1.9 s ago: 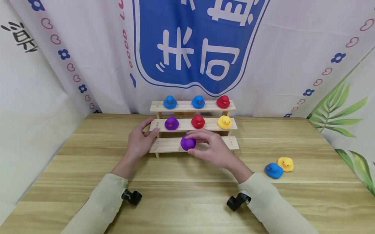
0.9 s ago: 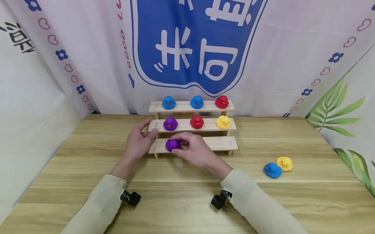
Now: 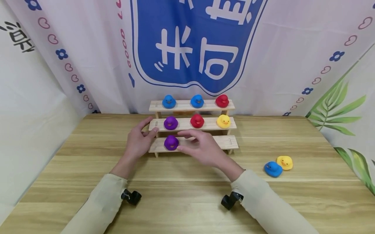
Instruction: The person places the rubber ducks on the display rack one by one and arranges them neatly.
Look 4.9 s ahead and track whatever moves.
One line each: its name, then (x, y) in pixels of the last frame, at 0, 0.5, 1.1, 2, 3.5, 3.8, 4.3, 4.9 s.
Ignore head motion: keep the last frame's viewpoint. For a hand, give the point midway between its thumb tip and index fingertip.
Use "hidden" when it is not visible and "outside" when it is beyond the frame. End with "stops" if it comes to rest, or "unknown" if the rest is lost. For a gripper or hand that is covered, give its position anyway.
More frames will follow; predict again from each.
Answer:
yellow rubber duck: (285, 162) (285, 162) (285, 162) (285, 162) (285, 162) (284, 162) (278, 152) (258, 142)
right hand: (172, 140) (189, 141) (214, 140) (245, 143) (274, 156) (275, 160) (271, 151) (252, 141)

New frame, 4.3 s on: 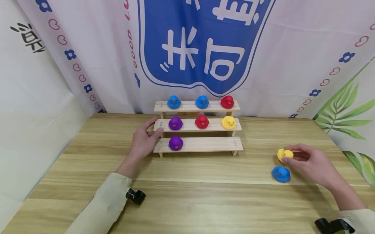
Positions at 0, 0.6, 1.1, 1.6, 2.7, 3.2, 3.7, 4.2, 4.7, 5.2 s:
yellow rubber duck: (285, 155) (264, 144) (246, 142) (234, 142) (204, 143) stops
right hand: (277, 153) (257, 143) (240, 140) (227, 140) (198, 142) (196, 142) (207, 139) (230, 138) (255, 140) (267, 148)

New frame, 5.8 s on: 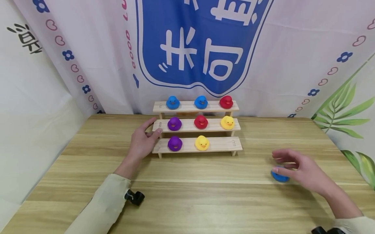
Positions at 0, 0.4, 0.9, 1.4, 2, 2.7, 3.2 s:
blue rubber duck: (280, 174) (280, 173) (279, 172) (273, 165) (263, 153) (246, 143) (233, 142)
right hand: (267, 159) (267, 165) (268, 169) (262, 163) (253, 151) (238, 141) (227, 140)

